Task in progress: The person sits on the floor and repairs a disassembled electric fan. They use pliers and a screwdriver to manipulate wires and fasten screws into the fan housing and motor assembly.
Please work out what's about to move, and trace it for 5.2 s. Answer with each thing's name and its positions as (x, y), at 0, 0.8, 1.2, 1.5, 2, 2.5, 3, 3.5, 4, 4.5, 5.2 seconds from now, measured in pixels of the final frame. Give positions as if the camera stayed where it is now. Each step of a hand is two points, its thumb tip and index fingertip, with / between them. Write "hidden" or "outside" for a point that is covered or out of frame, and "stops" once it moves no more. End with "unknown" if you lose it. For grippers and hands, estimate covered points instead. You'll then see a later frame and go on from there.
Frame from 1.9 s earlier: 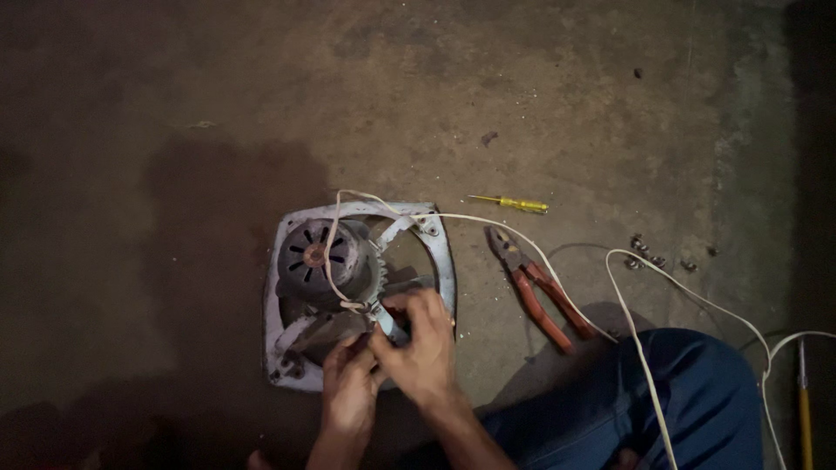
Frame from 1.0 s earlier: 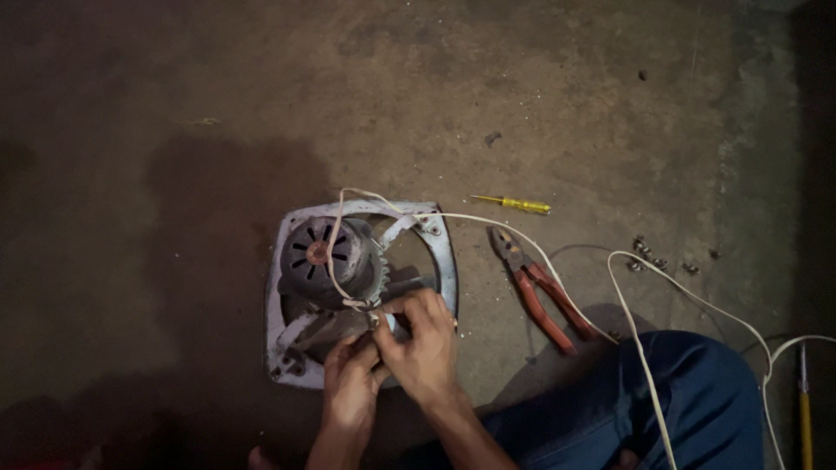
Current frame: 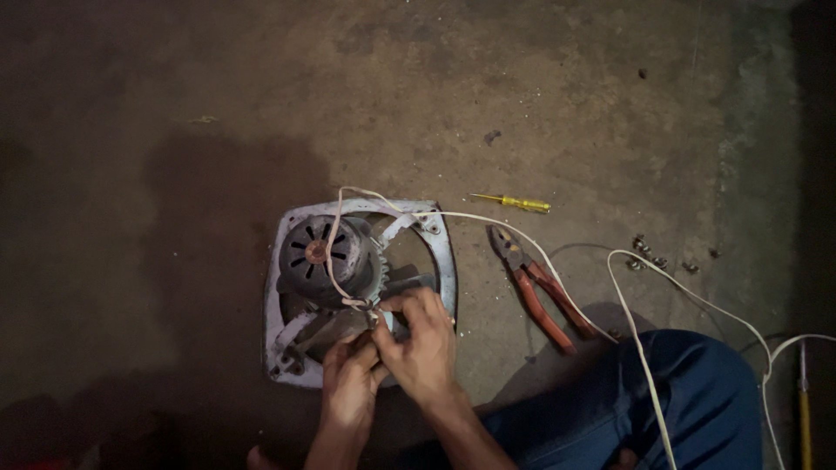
red-handled pliers: (528, 277) (528, 277) (528, 277) (528, 277) (528, 277) (528, 277) (522, 273) (438, 355) (422, 358) (412, 356) (410, 348)
left hand: (376, 339)/(380, 322) (391, 336)/(395, 330) (393, 334)/(393, 325) (394, 334)/(394, 326) (394, 344)/(396, 327) (392, 342)/(393, 323) (391, 316)/(316, 259) (345, 315)/(310, 225) (343, 310)/(300, 221) (339, 314)/(260, 230) (348, 314)/(256, 243)
right hand: (381, 321)/(391, 308) (484, 290)/(474, 280) (462, 316)/(460, 313) (455, 314)/(460, 308) (385, 314)/(389, 299) (383, 318)/(385, 305) (521, 323)/(542, 271) (472, 417)/(448, 354) (456, 406)/(452, 348) (434, 387)/(451, 352) (436, 377)/(437, 333)

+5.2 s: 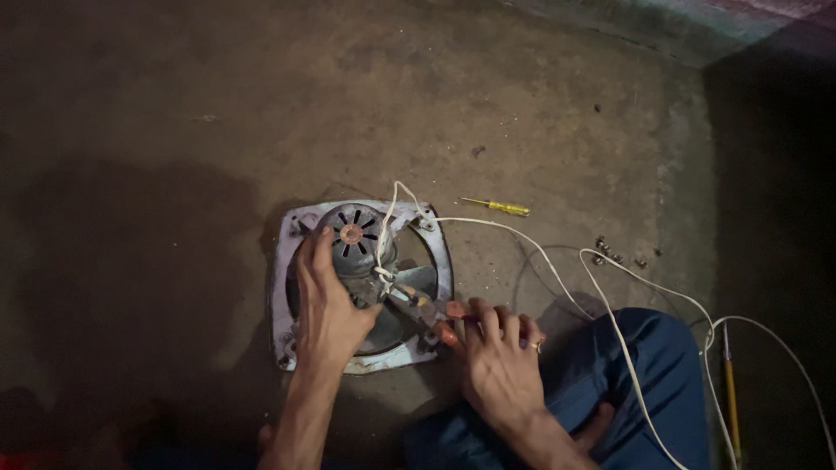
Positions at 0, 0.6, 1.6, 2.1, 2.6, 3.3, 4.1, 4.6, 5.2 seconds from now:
red-handled pliers: (444, 320) (441, 325) (502, 281) stops
left hand: (383, 297)/(324, 228) (382, 300)/(324, 230) outside/(486, 450) outside (406, 458)/(418, 457) (370, 382)/(354, 379) (391, 387)/(379, 381) (384, 372)/(380, 362) (392, 377)/(382, 373)
right hand: (462, 346)/(462, 310) (469, 371)/(459, 329) (424, 354)/(440, 333) (431, 352)/(430, 326) (438, 344)/(437, 328) (441, 345)/(431, 325) (546, 310)/(550, 268) (595, 238)/(607, 217) (604, 229)/(603, 221)

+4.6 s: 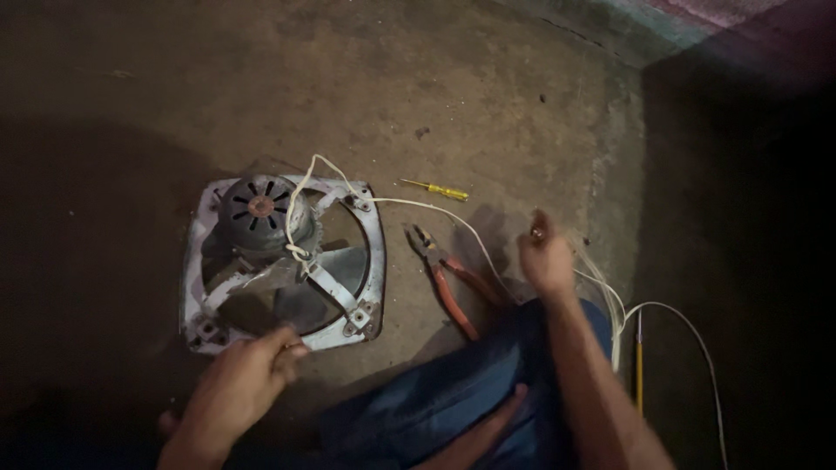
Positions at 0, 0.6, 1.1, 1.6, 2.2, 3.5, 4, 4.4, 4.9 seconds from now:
small metal bolt: hidden hidden (327, 339) (319, 342) (310, 339) stops
left hand: (298, 359)/(297, 349) (305, 364)/(296, 360) (331, 358)/(327, 336) (313, 357)/(306, 339) (294, 344)/(289, 349) (288, 343)/(286, 343) (297, 344)/(289, 354) (296, 345)/(293, 345) (293, 335)/(288, 349)
right hand: (525, 232)/(538, 212) (535, 224)/(535, 217) (343, 340)/(339, 331) (339, 335)/(337, 327) (328, 331)/(320, 335) (320, 341)/(317, 329) stops

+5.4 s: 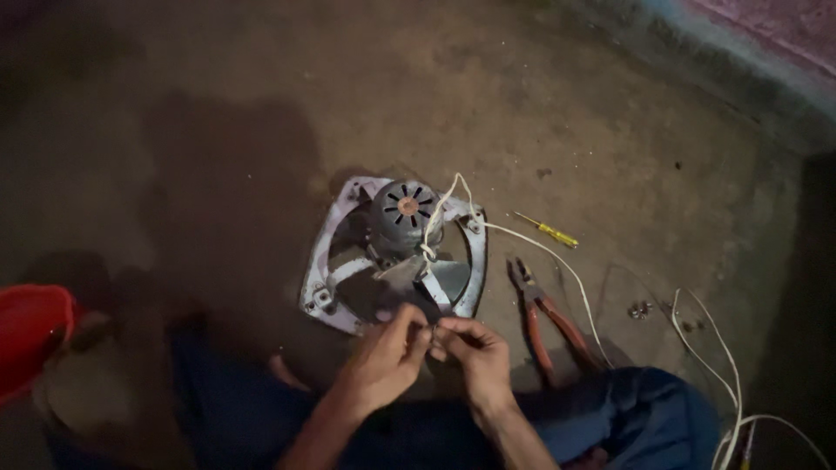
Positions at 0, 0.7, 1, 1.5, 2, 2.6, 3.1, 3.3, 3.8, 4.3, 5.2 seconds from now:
small metal bolt: (434, 330) (434, 332) (433, 332) (439, 328) (463, 320) (446, 325) (444, 332) (444, 331) hidden hidden hidden
left hand: (423, 331)/(415, 331) (423, 330)/(415, 329) (429, 322)/(419, 335) (419, 323)/(418, 333) (404, 317)/(411, 325) (406, 314)/(413, 328) (408, 316)/(416, 327) (409, 316)/(416, 327) (419, 342)/(409, 340) (412, 372)/(403, 356) (427, 373)/(454, 324)
right hand: (444, 334)/(440, 326) (443, 335)/(441, 326) (442, 336)/(440, 327) (447, 334)/(445, 327) (469, 327)/(472, 321) (453, 326)/(453, 320) (451, 332)/(451, 326) (450, 332)/(450, 326) (446, 348)/(446, 326) (482, 322)/(493, 315) (460, 332)/(459, 331)

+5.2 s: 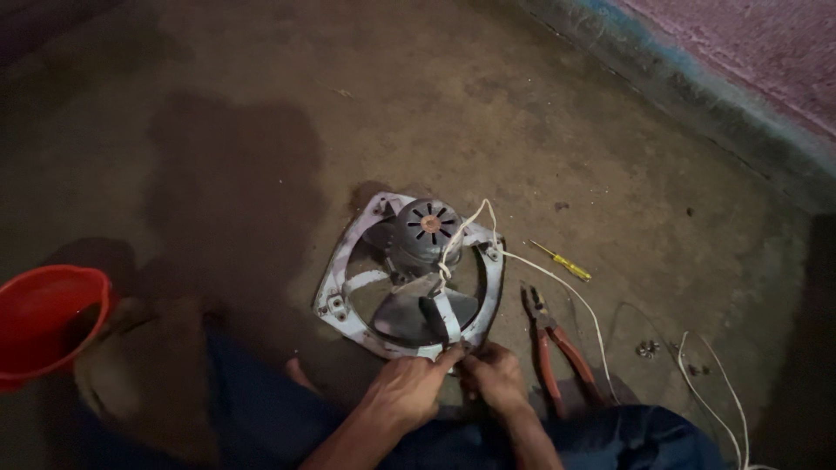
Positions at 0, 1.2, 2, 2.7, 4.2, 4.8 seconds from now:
metal exhaust fan with white cord: (413, 278) (420, 280) (401, 259) (312, 238) (423, 258) (416, 265)
left hand: (428, 394)/(458, 347) (458, 396)/(469, 346) (429, 361)/(424, 308) (342, 305)/(320, 303) (321, 283)/(398, 323) (382, 330)/(393, 313)
right hand: (462, 356)/(461, 355) (485, 371)/(472, 363) (446, 351)/(446, 341) (341, 289)/(334, 280) (360, 375)/(366, 355) (426, 329)/(431, 321)

